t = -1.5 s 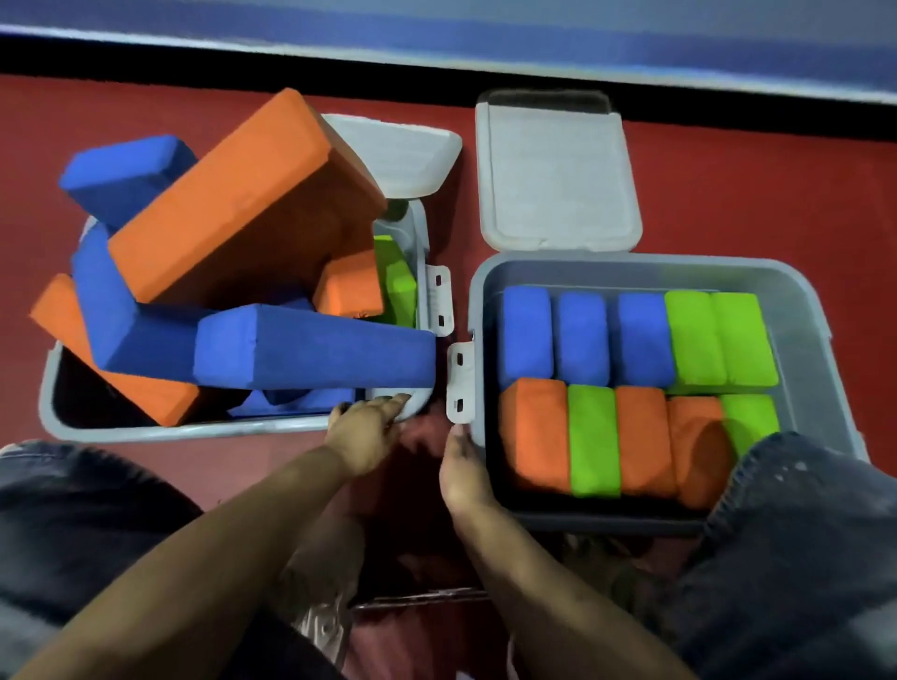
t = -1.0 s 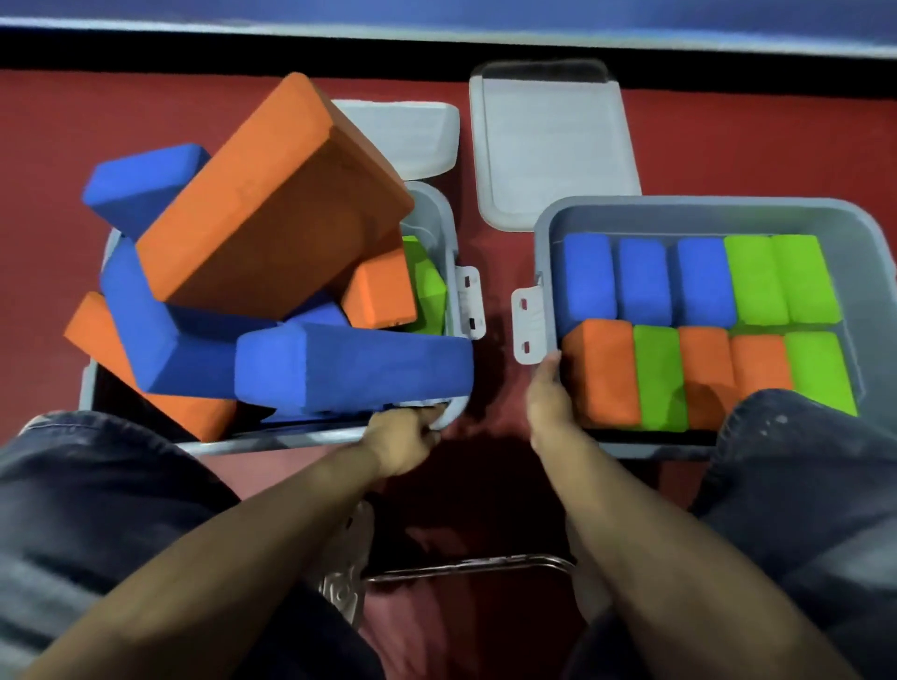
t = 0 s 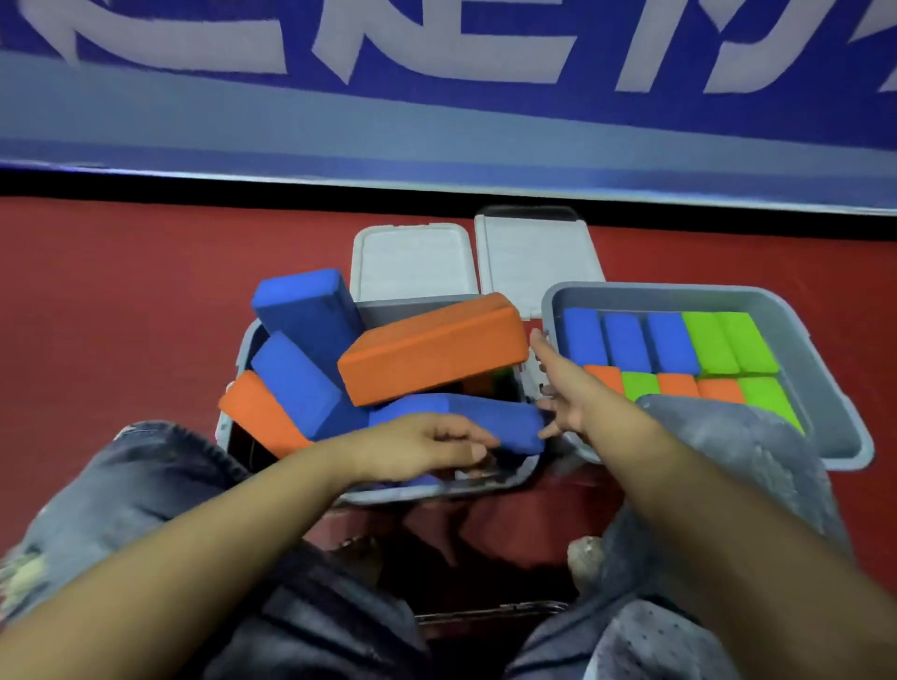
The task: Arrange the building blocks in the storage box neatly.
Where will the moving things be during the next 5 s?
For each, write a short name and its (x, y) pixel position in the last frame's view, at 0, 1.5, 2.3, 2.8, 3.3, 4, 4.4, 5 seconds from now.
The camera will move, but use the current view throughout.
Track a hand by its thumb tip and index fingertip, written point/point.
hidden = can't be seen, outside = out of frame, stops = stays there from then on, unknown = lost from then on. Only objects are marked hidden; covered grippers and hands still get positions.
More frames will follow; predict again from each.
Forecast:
orange foam block: (435, 351) (351, 290) (515, 371) (511, 379) stops
blue foam block: (462, 421) (487, 318) (599, 344) (585, 373) (580, 369) (592, 362) (586, 376) (576, 372)
blue foam block: (306, 388) (306, 388) (306, 388) (306, 388) (306, 388) (306, 388) (329, 405) (312, 376)
left hand: (480, 452)/(498, 448) (326, 324)/(321, 341) (499, 393)/(478, 362) (497, 402)/(475, 375) (422, 395)/(414, 375) (411, 327)/(408, 318) (327, 335)/(303, 312) (312, 351)/(280, 326)
right hand: (529, 327)/(531, 358) (501, 343)/(540, 270) (544, 383)/(549, 330) (524, 365)/(557, 374) (524, 360)/(541, 343) (490, 347)/(498, 302) (515, 384)/(530, 320) (514, 369)/(545, 324)

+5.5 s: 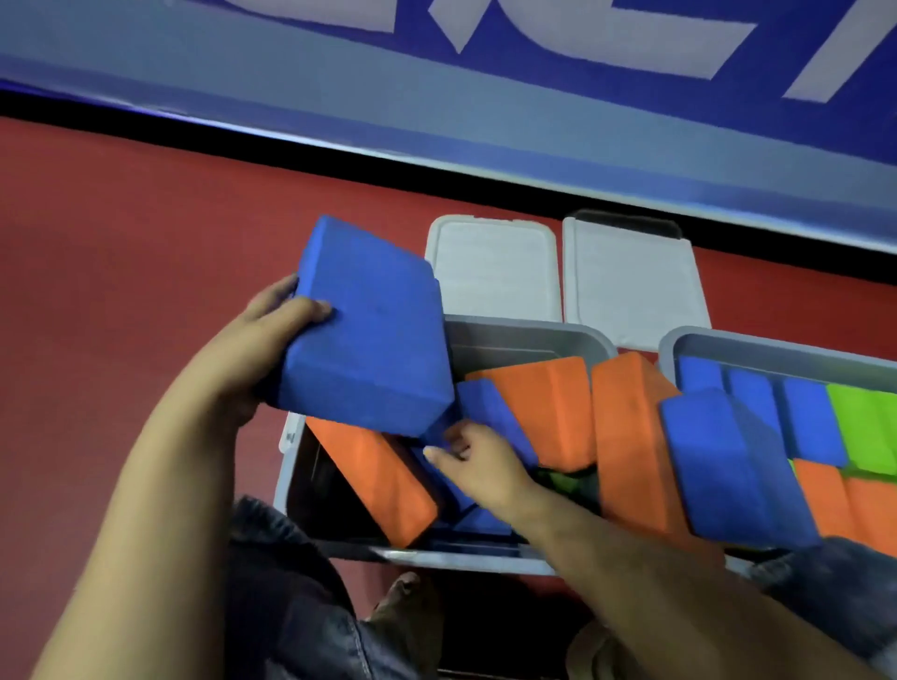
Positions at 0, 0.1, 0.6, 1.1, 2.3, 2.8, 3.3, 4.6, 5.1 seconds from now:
blue foam block: (367, 329) (359, 293) (324, 311) (294, 340) (356, 507) (324, 457) stops
orange foam block: (371, 477) (371, 467) (374, 472) (412, 448) (410, 457) (386, 450) (378, 440) (424, 487) (424, 487)
blue foam block: (491, 421) (491, 421) (491, 421) (491, 421) (491, 421) (483, 446) (470, 427) (443, 371) (433, 369)
blue foam block: (474, 519) (474, 519) (474, 519) (474, 519) (474, 519) (474, 519) (474, 519) (483, 489) (478, 489)
left hand: (336, 308)/(317, 272) (313, 289)/(294, 247) (313, 310)/(267, 252) (280, 335)/(251, 282) (412, 431)/(374, 384) (397, 412)/(399, 351) (418, 405)/(430, 378) (422, 399)/(412, 342) (491, 391)/(495, 353)
right hand: (424, 456)/(446, 440) (384, 516)/(421, 464) (385, 540)/(368, 482) (416, 474)/(433, 418) (427, 462)/(439, 419) (476, 476)/(490, 488) (457, 469)/(505, 447) (489, 505)/(489, 510) unknown

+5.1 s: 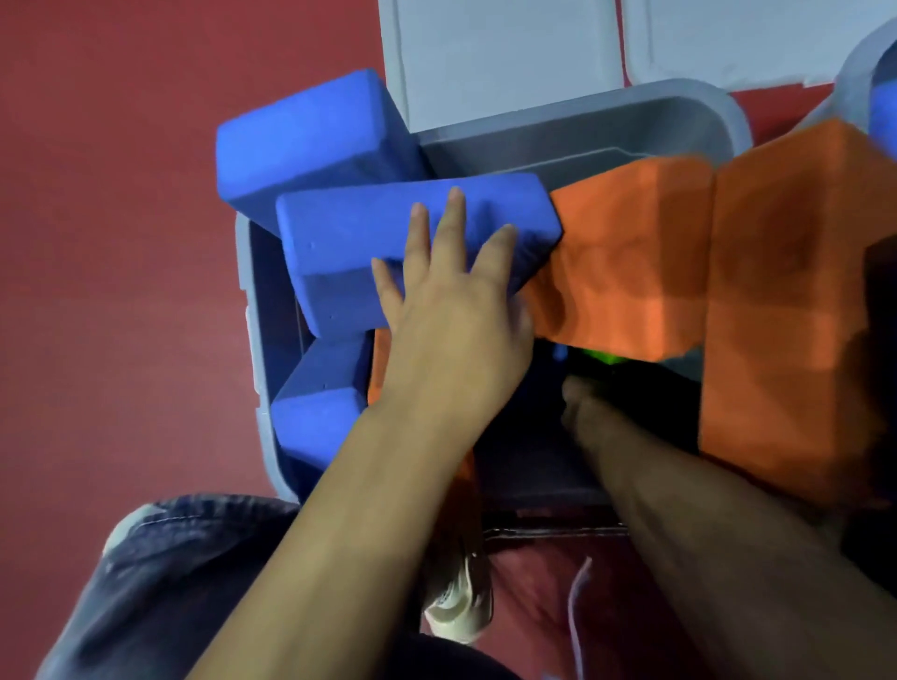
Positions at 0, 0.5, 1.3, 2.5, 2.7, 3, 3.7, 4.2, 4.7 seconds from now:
blue foam block: (322, 407) (322, 407) (322, 407) (322, 407) (322, 407) (322, 407) (322, 407) (340, 475) (373, 425)
orange foam block: (442, 470) (442, 470) (442, 470) (432, 399) (429, 385) (417, 376) (489, 382) (482, 403) (489, 390)
blue foam block: (413, 250) (407, 247) (374, 259) (393, 333) stops
blue foam block: (522, 375) (518, 367) (562, 370) (569, 395) (560, 389) (555, 376) (564, 390) (572, 458) (572, 511)
left hand: (513, 287)/(509, 207) (450, 295)/(490, 239) (456, 276)/(452, 231) (460, 397)/(383, 358) (484, 391)/(396, 347) (476, 409)/(396, 350) (492, 408)/(492, 347) (365, 436)/(252, 354) (386, 453)/(298, 357)

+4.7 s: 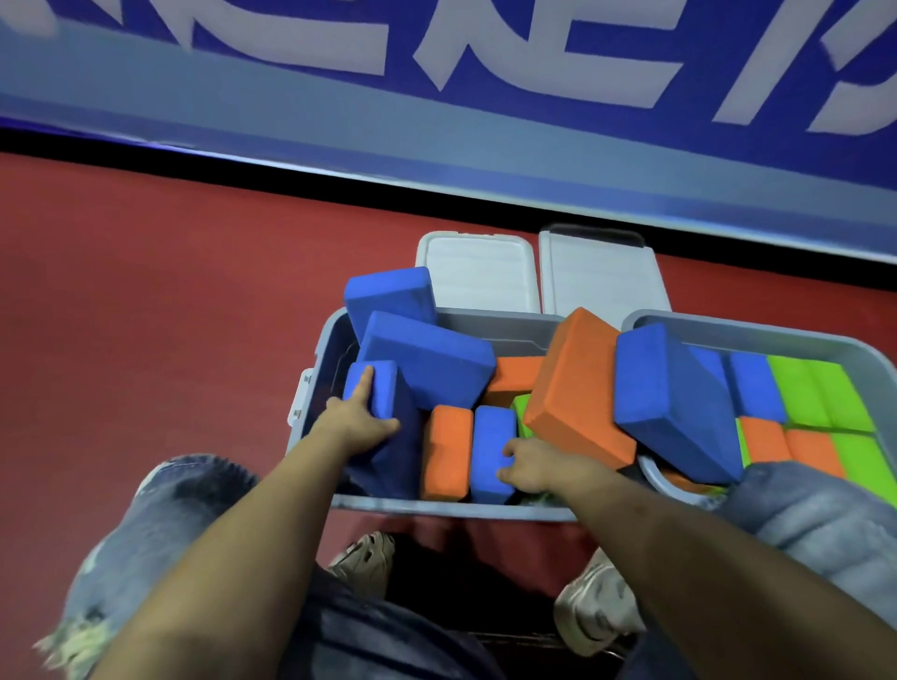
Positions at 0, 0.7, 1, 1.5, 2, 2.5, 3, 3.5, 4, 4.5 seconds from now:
orange foam block: (579, 388) (579, 388) (579, 388) (581, 384) (586, 387) (573, 380) (543, 386) (542, 429) (475, 433) (487, 434)
blue foam block: (381, 428) (404, 443) (405, 442) (394, 441) (336, 439) stops
orange foam block: (447, 451) (447, 451) (447, 451) (438, 440) (385, 431) (384, 442) stops
blue foam block: (493, 453) (491, 443) (493, 445) (487, 449) (453, 447) (468, 451) (442, 446) (437, 447) (434, 438) (442, 427)
green foam block: (523, 415) (523, 415) (523, 415) (523, 415) (523, 415) (523, 415) (523, 415) (523, 415) (523, 415) (546, 412)
left hand: (396, 422)/(365, 364) (402, 474)/(397, 433) (412, 442)/(419, 424) (451, 493)/(487, 464) (425, 461)/(426, 453) (478, 457)/(441, 400) (453, 452)/(418, 407) (433, 464)/(446, 430) (458, 406)/(450, 412) (484, 423)/(459, 379)
right hand: (500, 470)/(508, 454) (479, 453)/(490, 434) (500, 461)/(510, 461) (574, 417)/(553, 431) (586, 424)/(573, 436) (572, 416)/(556, 426) (589, 404)/(578, 411) (550, 425)/(592, 408) (487, 460)/(500, 448) (528, 450)/(575, 425)

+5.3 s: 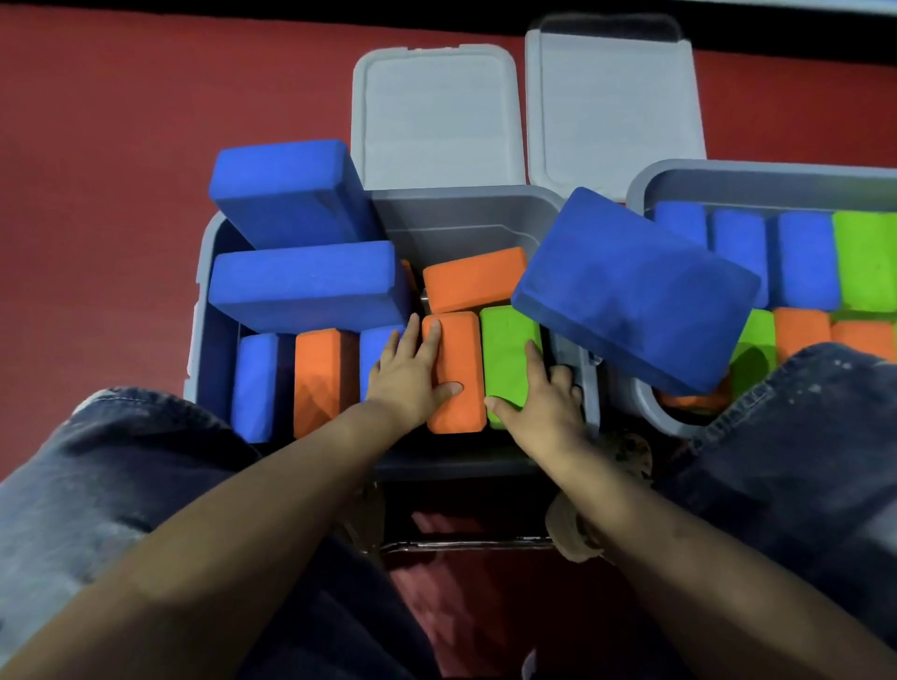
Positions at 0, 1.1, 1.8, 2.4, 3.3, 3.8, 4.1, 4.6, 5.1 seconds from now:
orange foam block: (453, 372) (461, 379) (461, 364) (460, 368) (455, 350) stops
blue foam block: (292, 193) (292, 193) (292, 193) (292, 193) (292, 193) (292, 193) (292, 193) (302, 251) (294, 227)
blue foam block: (308, 287) (308, 287) (308, 287) (308, 287) (299, 283) (283, 241) (177, 204) (61, 124) (23, 105)
blue foam block: (380, 365) (395, 364) (399, 346) (408, 389) (400, 353) stops
green foam block: (512, 362) (523, 378) (515, 352) (518, 380) (518, 363) stops
left hand: (458, 385)/(433, 316) (467, 407)/(444, 315) (462, 393)/(453, 310) (398, 386)/(384, 325) (352, 312)/(335, 232) (292, 281)/(250, 190) (145, 219)/(28, 146) outside outside
right hand: (487, 395)/(535, 334) (498, 425)/(549, 395) (485, 423)/(488, 359) (450, 379)/(476, 335) (382, 299)/(374, 222) (318, 275)/(302, 142) (329, 256)/(347, 128) (307, 234)/(295, 140) (304, 217)/(337, 147)

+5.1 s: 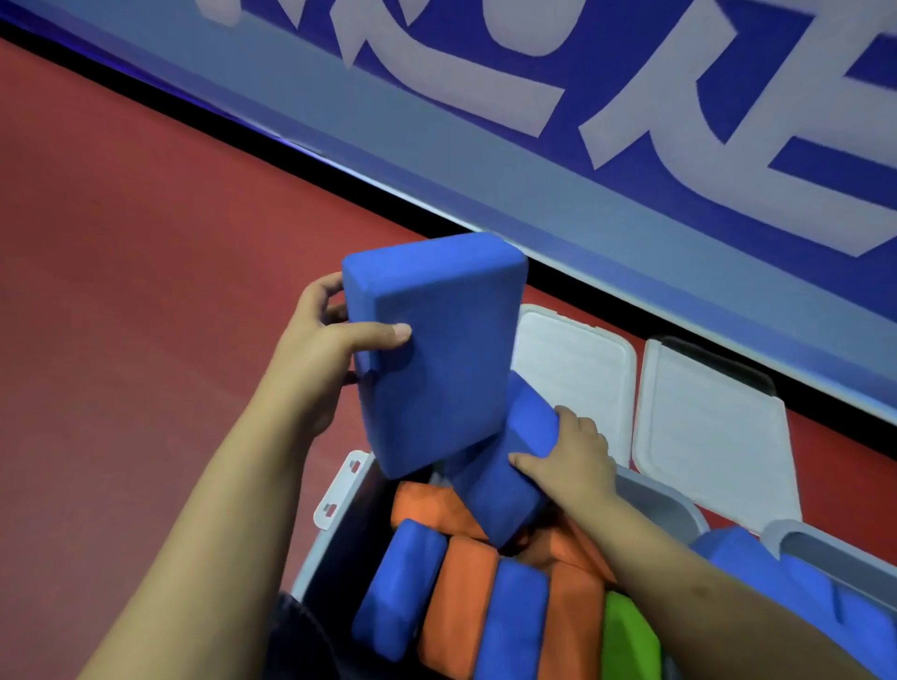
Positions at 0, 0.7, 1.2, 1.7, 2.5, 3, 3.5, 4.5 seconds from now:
blue foam block: (399, 589) (399, 589) (399, 589) (399, 589) (399, 589) (399, 589) (399, 589) (422, 557)
blue foam block: (505, 460) (672, 503) (618, 442) (604, 431) (651, 438) (622, 482) (568, 500) (551, 478)
blue foam block: (435, 351) (530, 643) (488, 661) stops
orange foam block: (437, 510) (456, 513) (470, 516) (468, 523) (470, 473) (438, 429) (429, 424) (436, 433)
left hand: (408, 341)/(374, 278) (498, 564)/(465, 558) (443, 521)/(424, 529) (500, 524)/(506, 477) (483, 504)/(488, 424) (441, 488)/(445, 394) (441, 489)/(424, 397) (396, 542)/(422, 520)
right hand: (513, 454)/(553, 410) (664, 542)/(764, 474) (607, 486)/(675, 427) (601, 464)/(632, 417) (639, 487)/(696, 447) (644, 488)/(726, 469) (558, 510)/(640, 470) (553, 485)/(621, 456)

